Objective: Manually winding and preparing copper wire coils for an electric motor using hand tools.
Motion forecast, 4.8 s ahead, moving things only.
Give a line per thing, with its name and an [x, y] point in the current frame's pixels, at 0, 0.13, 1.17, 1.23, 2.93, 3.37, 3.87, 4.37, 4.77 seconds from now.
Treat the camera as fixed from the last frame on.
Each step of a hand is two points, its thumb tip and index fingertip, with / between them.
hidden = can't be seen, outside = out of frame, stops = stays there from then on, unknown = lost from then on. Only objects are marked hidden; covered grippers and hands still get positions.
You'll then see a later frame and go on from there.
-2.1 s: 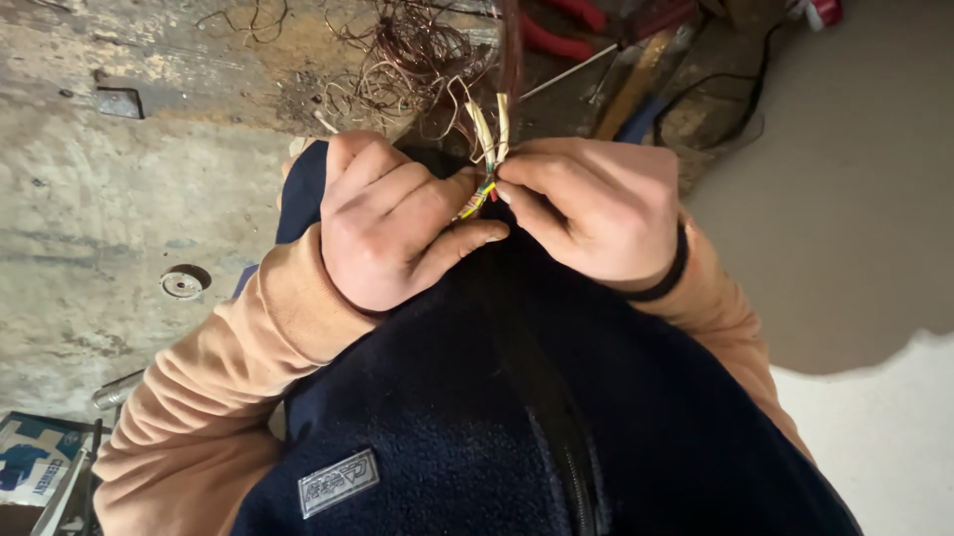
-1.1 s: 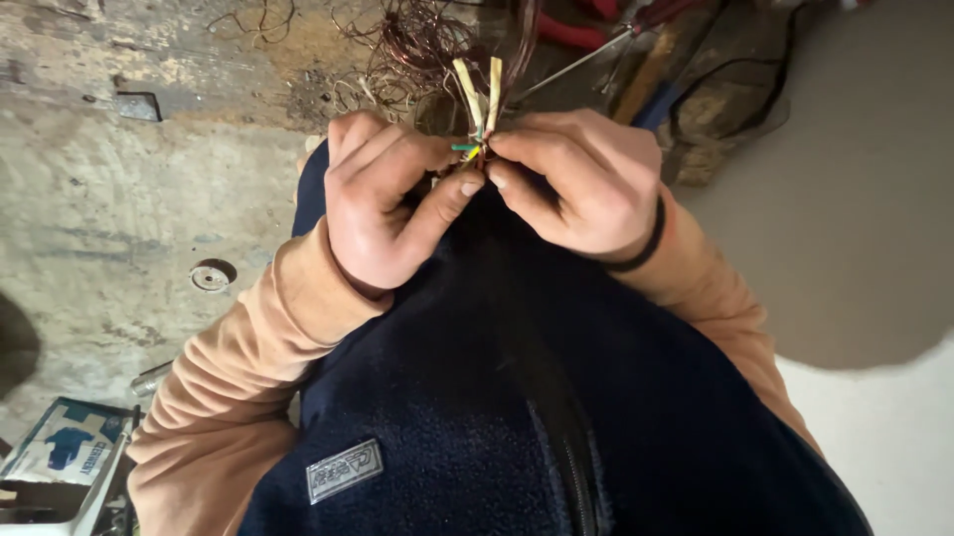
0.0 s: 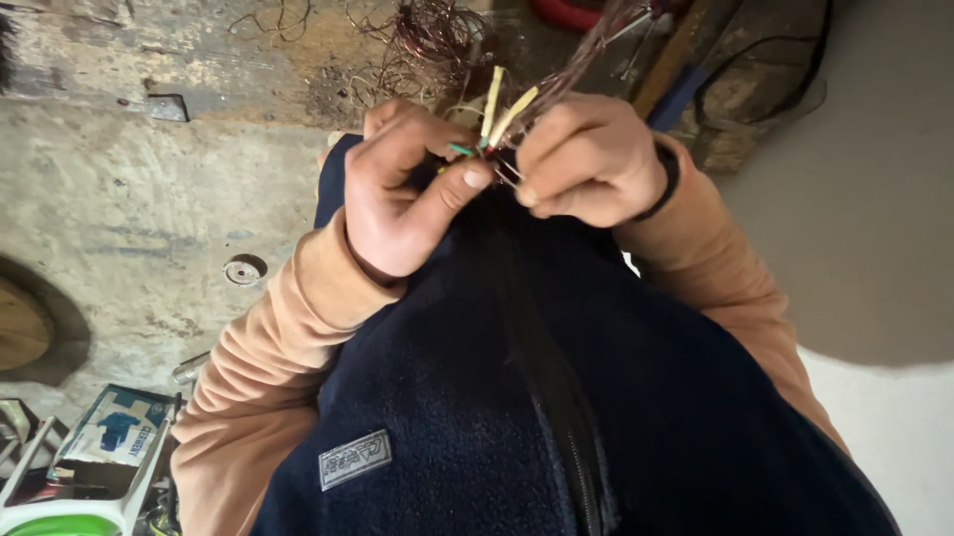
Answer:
copper wire coil bundle with yellow lead: [480, 152] [468, 139] [448, 118] [443, 118] [456, 73] [452, 114] [463, 141] [460, 144] [473, 152]
white binding string: [507, 173] [500, 166] [516, 180] [522, 173] [575, 148] [605, 153] [629, 100] [497, 139] [503, 161]
cream sleeved wire leads: [501, 109] [488, 91] [464, 66] [458, 61] [482, 30] [494, 83] [509, 105] [514, 103] [516, 118]
left hand: [487, 169]/[464, 155] [485, 166]/[461, 153] [431, 123]/[427, 128] [422, 120]/[420, 124] [445, 69]/[435, 88] [437, 107]/[428, 96] [436, 143]/[447, 122] [443, 154]/[455, 125] [465, 159]/[471, 131]
right hand: [515, 205]/[523, 186] [526, 216]/[532, 188] [668, 326]/[599, 297] [659, 316]/[616, 285] [903, 376]/[831, 367] [923, 285]/[856, 268] [837, 70]/[830, 66] [839, 116]/[845, 100] [526, 139]/[517, 134]

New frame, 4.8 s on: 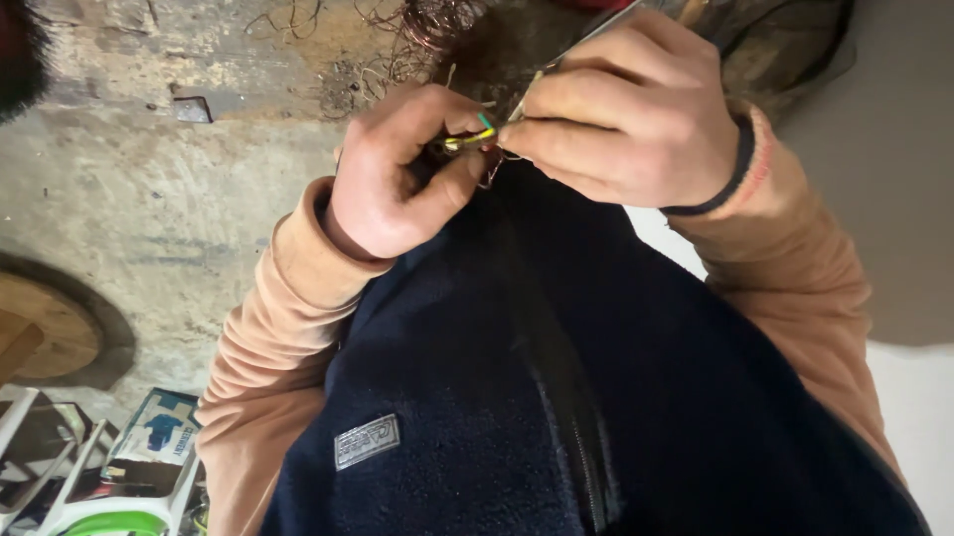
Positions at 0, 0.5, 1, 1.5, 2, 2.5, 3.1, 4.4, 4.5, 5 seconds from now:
copper wire coil bundle with yellow lead: [474, 146] [491, 162] [484, 161] [491, 165] [497, 176] [498, 171] [517, 152] [515, 164] [514, 164] [505, 147]
white binding string: [506, 153] [513, 182] [502, 176] [509, 185] [516, 194] [510, 191] [531, 156] [532, 174] [532, 174] [546, 123]
cream sleeved wire leads: [517, 107] hidden hidden hidden hidden hidden hidden hidden hidden [486, 91]
left hand: [468, 154]/[470, 125] [480, 150]/[482, 145] [477, 137]/[474, 132] [486, 148]/[477, 121] [486, 162]/[481, 133] [476, 155]/[478, 136] [498, 123]/[491, 105] [497, 146]/[495, 127] [493, 145]/[489, 124] [479, 123]/[484, 107]
right hand: [527, 129]/[515, 125] [517, 162]/[520, 148] [518, 156]/[524, 146] [525, 156]/[534, 141] [526, 173]/[522, 158] [591, 113]/[589, 112] [547, 129]/[555, 112] [542, 171]/[538, 133] [535, 169]/[529, 123] [559, 142]/[564, 131]

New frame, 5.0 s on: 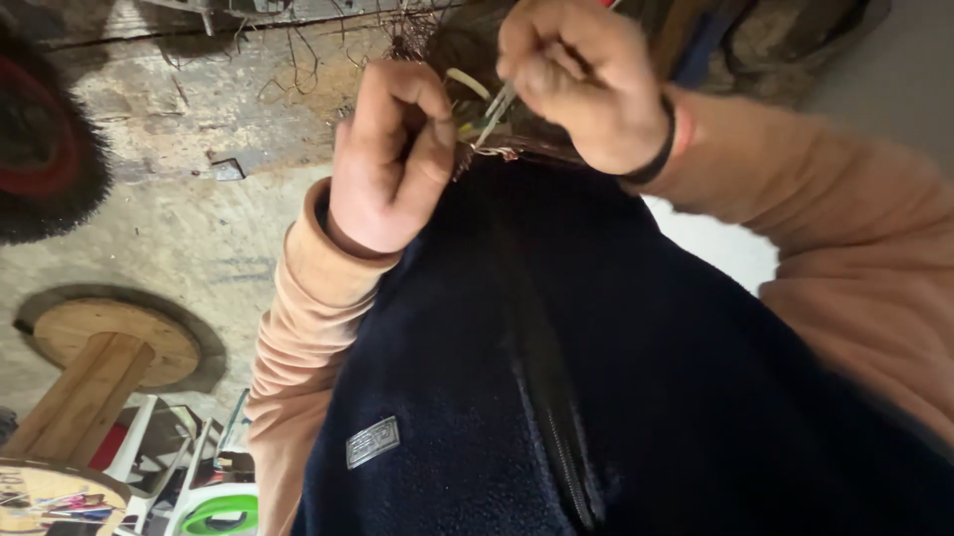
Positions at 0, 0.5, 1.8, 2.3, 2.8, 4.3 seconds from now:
copper wire coil bundle with yellow lead: [465, 149] [490, 167] [459, 178] [466, 189] [471, 198] [468, 221]
white binding string: [492, 119] [506, 182] [549, 203] hidden hidden [406, 167]
left hand: [438, 129]/[435, 115] [485, 146]/[482, 116] [448, 165]/[447, 153] [449, 173]/[451, 161] [454, 214]/[470, 180] [438, 244]/[429, 217]
right hand: [508, 136]/[512, 124] [578, 216]/[592, 199] [821, 296]/[778, 269] unknown

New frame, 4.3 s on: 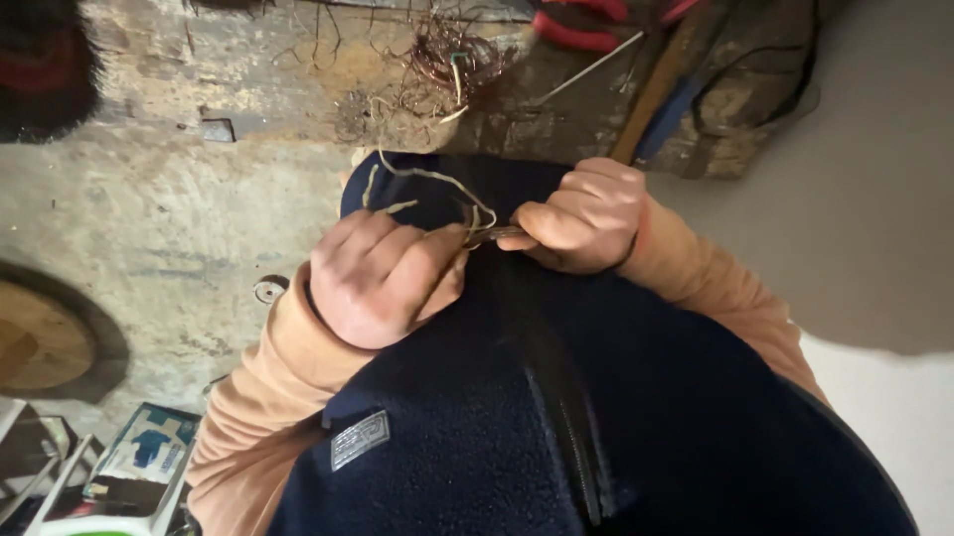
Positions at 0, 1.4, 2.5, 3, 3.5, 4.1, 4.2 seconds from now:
copper wire coil bundle with yellow lead: [477, 235] [328, 196] [329, 212] [321, 222] [309, 213] hidden hidden
cream sleeved wire leads: [455, 107] [455, 107] [457, 78] hidden hidden hidden hidden
left hand: [450, 252]/[450, 225] [353, 180]/[346, 157] [350, 199]/[341, 176] [338, 207]/[330, 188] [325, 198]/[315, 180] [357, 170]/[338, 136] [395, 126]/[372, 62]
right hand: [501, 231]/[537, 215] [489, 77]/[472, 66] [476, 80]/[482, 71] unknown

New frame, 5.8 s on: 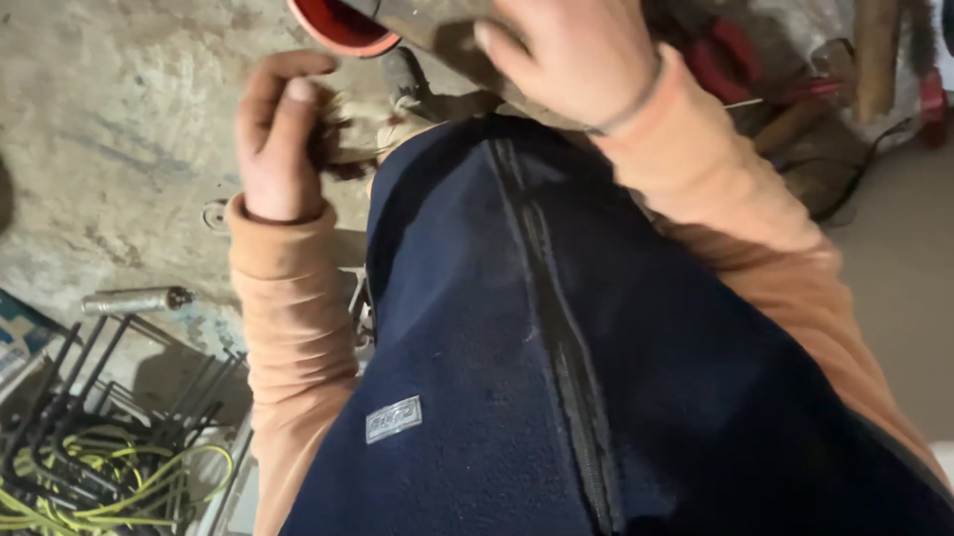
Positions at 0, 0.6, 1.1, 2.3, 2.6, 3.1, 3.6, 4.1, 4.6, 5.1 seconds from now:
copper wire coil bundle with yellow lead: [331, 137] [537, 156] [548, 237] [515, 147] [515, 149] [522, 142] [513, 138] [536, 152] [570, 157] [532, 141]
white binding string: hidden [567, 203] [578, 189] [576, 191] [637, 141] [558, 160] [549, 153] [565, 156] [568, 146] [571, 136]
left hand: [306, 84]/[323, 74] [542, 193]/[544, 129] [566, 268]/[574, 209] [538, 167]/[512, 121] [540, 175]/[521, 133] [546, 167]/[523, 126] [539, 157]/[516, 119] [543, 161]/[530, 134] [536, 156]/[553, 141] [550, 154]/[527, 136]
right hand: [489, 49]/[502, 25] [577, 171]/[560, 178] [584, 249]/[569, 254] [646, 249]/[640, 259] [776, 183]/[708, 200] [582, 198]/[588, 176] [616, 152]/[583, 151] [573, 163]/[589, 145] [569, 172]/[586, 168] [604, 176]/[634, 155]

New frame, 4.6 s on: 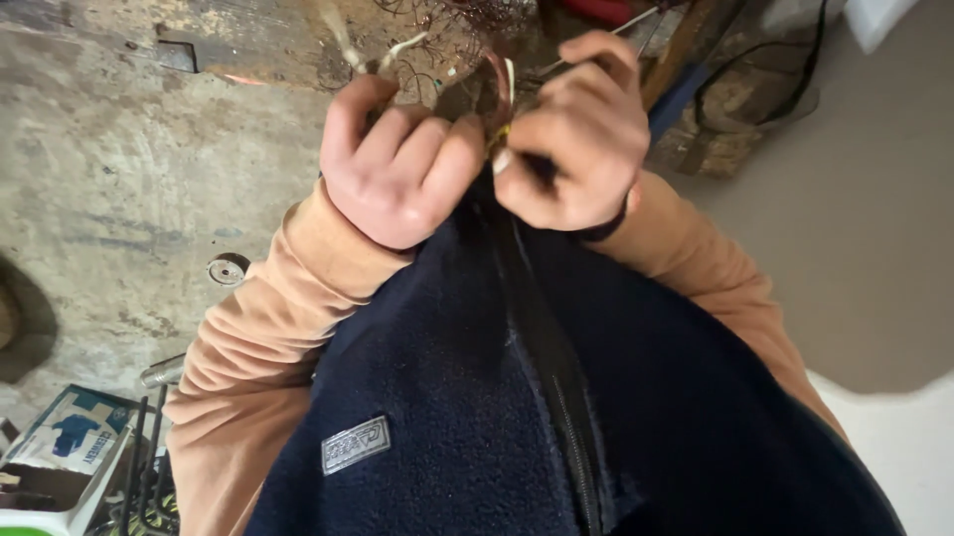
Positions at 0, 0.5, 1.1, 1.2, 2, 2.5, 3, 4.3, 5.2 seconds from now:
copper wire coil bundle with yellow lead: [493, 134] [449, 125] [440, 130] [416, 125] [469, 155] [470, 157] [462, 183] [483, 163] [487, 131]
white binding string: [488, 121] [491, 107] [493, 156] [497, 151] [489, 144] [488, 145] [474, 179] [497, 162] [493, 143]
left hand: [455, 143]/[466, 123] [475, 133]/[441, 122] [471, 137]/[448, 112] [458, 130]/[430, 105] [489, 175]/[475, 129] [478, 168]/[479, 129] [470, 199]/[469, 166] [478, 184]/[471, 142] [484, 150]/[468, 130]
right hand: [500, 148]/[516, 140] [538, 145]/[564, 113] [552, 202]/[556, 207] [585, 206]/[587, 216] [498, 160]/[517, 131] [495, 144]/[514, 130] [488, 174]/[497, 153] [502, 165]/[526, 134] [479, 162]/[518, 124]

